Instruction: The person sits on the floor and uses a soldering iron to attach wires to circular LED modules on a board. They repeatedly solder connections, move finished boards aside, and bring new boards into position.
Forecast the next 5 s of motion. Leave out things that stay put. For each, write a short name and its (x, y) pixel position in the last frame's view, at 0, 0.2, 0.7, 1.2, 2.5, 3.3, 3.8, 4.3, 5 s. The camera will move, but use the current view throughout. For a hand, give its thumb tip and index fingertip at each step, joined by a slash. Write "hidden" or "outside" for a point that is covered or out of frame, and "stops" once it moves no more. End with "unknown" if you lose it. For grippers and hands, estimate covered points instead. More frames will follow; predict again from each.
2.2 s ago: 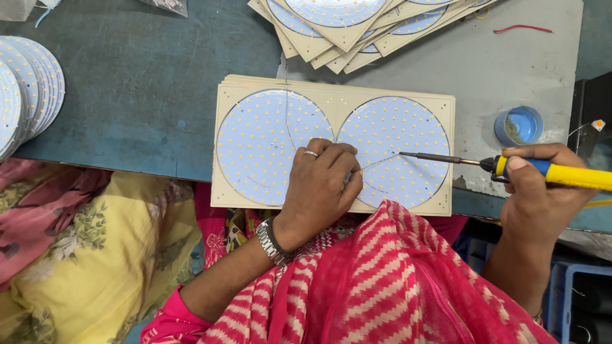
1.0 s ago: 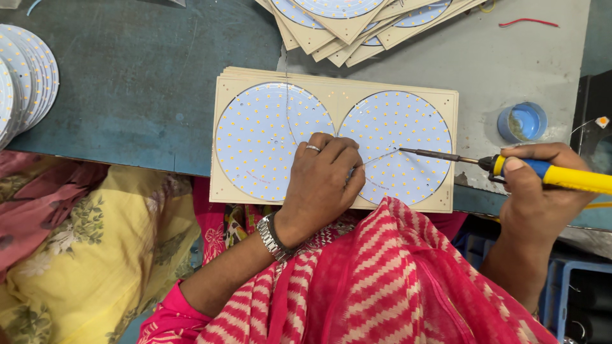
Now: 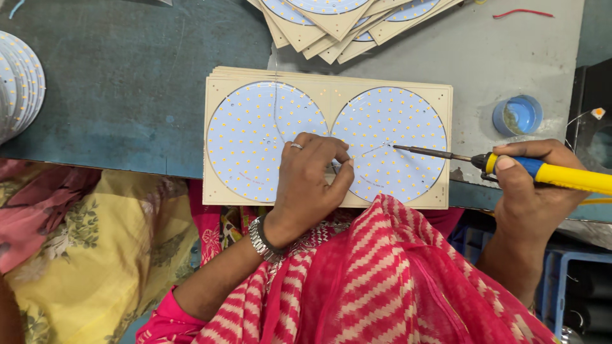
yellow and blue soldering iron: (514, 165) (520, 164) (519, 163) (520, 169) (503, 156) (501, 154) (504, 155) (500, 159) (449, 157)
thin solder wire: (286, 143) (286, 143) (287, 141) (286, 144) (283, 145) (283, 146) (283, 145) (280, 145) (169, 166)
left hand: (348, 164)/(343, 161) (348, 166)/(341, 164) (347, 164)/(341, 165) (347, 166)/(342, 165) (345, 165)/(339, 163) (346, 163)/(340, 158) (344, 162)/(337, 161) (345, 161)/(339, 158) (234, 167)/(230, 167)
right hand: (509, 163)/(510, 158) (515, 160)/(519, 157) (517, 158)/(519, 154) (523, 165)/(520, 166) (500, 150)/(499, 147) (493, 151)/(496, 149) (499, 152)/(502, 148) (493, 159)/(494, 152) (454, 158)/(449, 147)

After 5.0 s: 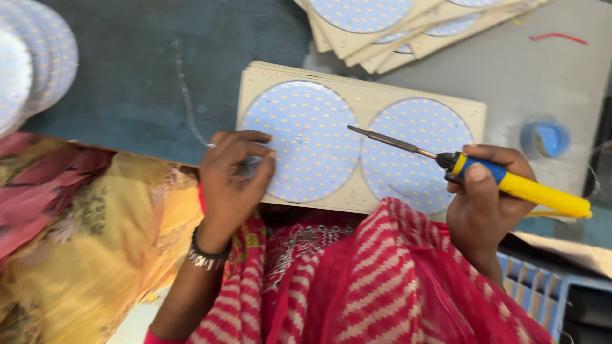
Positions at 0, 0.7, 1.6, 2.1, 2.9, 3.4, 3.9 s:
yellow and blue soldering iron: (475, 170) (431, 163) (412, 154) (413, 156) (421, 149) (436, 150) (440, 112)
thin solder wire: (208, 145) (210, 165) (212, 166) (201, 169) (211, 173) (214, 175) (223, 172)
left hand: (268, 155)/(264, 154) (269, 177)/(263, 178) (272, 177)/(266, 176) (263, 178)/(256, 178) (273, 182)/(267, 181) (274, 185)/(268, 184) (284, 179)/(279, 173)
right hand: (481, 171)/(476, 161) (428, 156)/(427, 155) (403, 147)/(404, 142) (405, 149)/(406, 146) (416, 140)/(415, 137) (431, 142)/(431, 137) (426, 88)/(425, 75)

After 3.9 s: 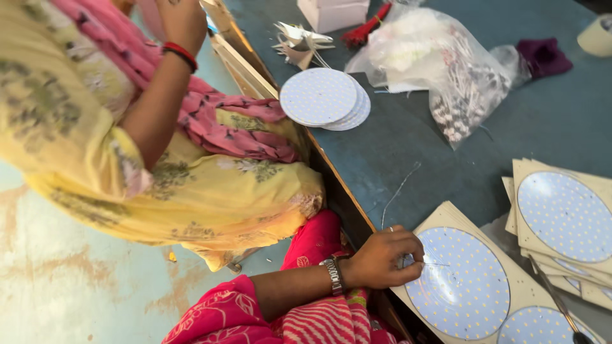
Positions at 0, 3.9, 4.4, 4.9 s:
thin solder wire: (382, 227) (402, 195) (369, 201) (360, 207)
left hand: (418, 267)/(416, 261) (396, 201)/(387, 194) (392, 230)/(388, 226) (405, 251)/(404, 246)

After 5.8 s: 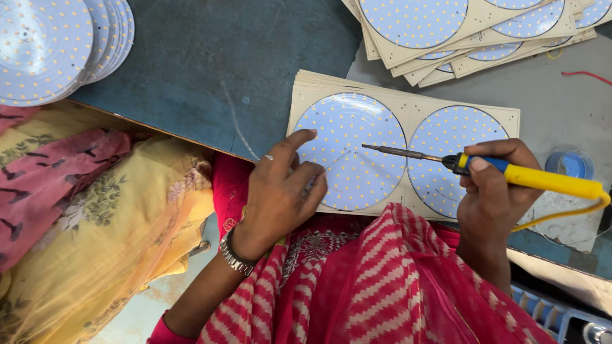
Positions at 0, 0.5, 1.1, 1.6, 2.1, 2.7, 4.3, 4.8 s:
yellow and blue soldering iron: (482, 167) (471, 167) (463, 171) (460, 171) (465, 169) (470, 171) hidden hidden
thin solder wire: (258, 159) (265, 160) (266, 159) (265, 158) (263, 159) (217, 167) (283, 116) (288, 113)
beige board with two round LED modules: (406, 156) (406, 156) (406, 156) (406, 156) (406, 156) (409, 153) (389, 141) (392, 136)
left hand: (321, 176)/(315, 171) (328, 175)/(324, 170) (329, 172)/(325, 167) (329, 170)/(325, 164) (326, 170)/(322, 166) (283, 157)/(275, 155) (304, 117)/(289, 116) (310, 123)/(299, 113)
right hand: (485, 166)/(480, 159) (471, 161)/(469, 160) (458, 166)/(460, 163) (452, 168)/(454, 163) (459, 167)/(462, 163) (466, 170)/(469, 165) unknown

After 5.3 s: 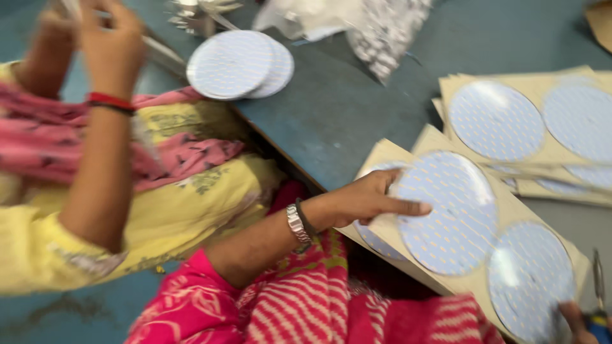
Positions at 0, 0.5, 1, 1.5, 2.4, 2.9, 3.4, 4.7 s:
yellow and blue soldering iron: (600, 323) outside outside outside (485, 267) (470, 261) (463, 260) (472, 272)
thin solder wire: hidden hidden hidden (361, 149) (305, 183) (305, 185) (306, 186) (313, 182)
beige board with two round LED modules: (492, 244) (571, 124) (562, 138) (521, 159) stops
left hand: (413, 214)/(419, 197) (465, 106)/(467, 100) (492, 117)/(463, 125) (400, 194)/(393, 192) (348, 210)/(345, 206) (348, 211)/(343, 208) (352, 211)/(347, 209) (355, 215)/(352, 211)
right hand: outside outside outside outside (496, 264)/(485, 262) (472, 253)/(468, 252) (458, 252)/(458, 249) (465, 264)/(468, 260)

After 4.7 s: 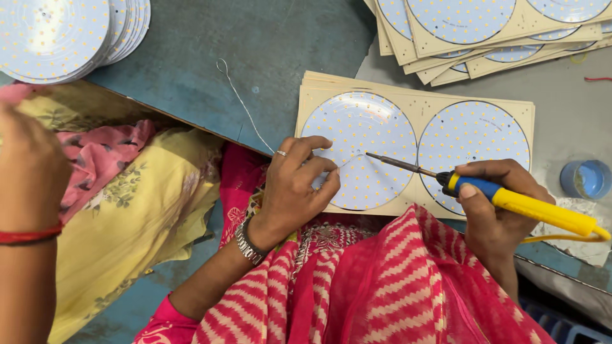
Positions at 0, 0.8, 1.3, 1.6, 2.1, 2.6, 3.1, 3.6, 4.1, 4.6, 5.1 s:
yellow and blue soldering iron: (473, 188) (465, 190) (479, 194) (514, 207) (598, 253) (578, 229) (591, 230) (578, 220) (573, 224) (588, 228) (570, 220)
thin solder wire: (274, 152) (279, 151) (273, 151) (248, 138) (383, 132) (388, 144) (386, 152) stops
left hand: (335, 172)/(331, 168) (341, 173)/(337, 170) (327, 172)/(323, 168) (303, 156)/(300, 150) (457, 172)/(452, 165) (441, 177)/(444, 167) (442, 179)/(443, 171) (443, 179)/(445, 168) stops
right hand: (465, 184)/(465, 176) (456, 187)/(455, 177) (472, 191)/(472, 184) (513, 205)/(515, 191) (607, 254)/(610, 248) (589, 232)/(585, 218) (601, 231)/(599, 222) (585, 220)/(584, 212) (572, 224)/(573, 215) (589, 230)/(593, 221) (571, 222)/(572, 212)

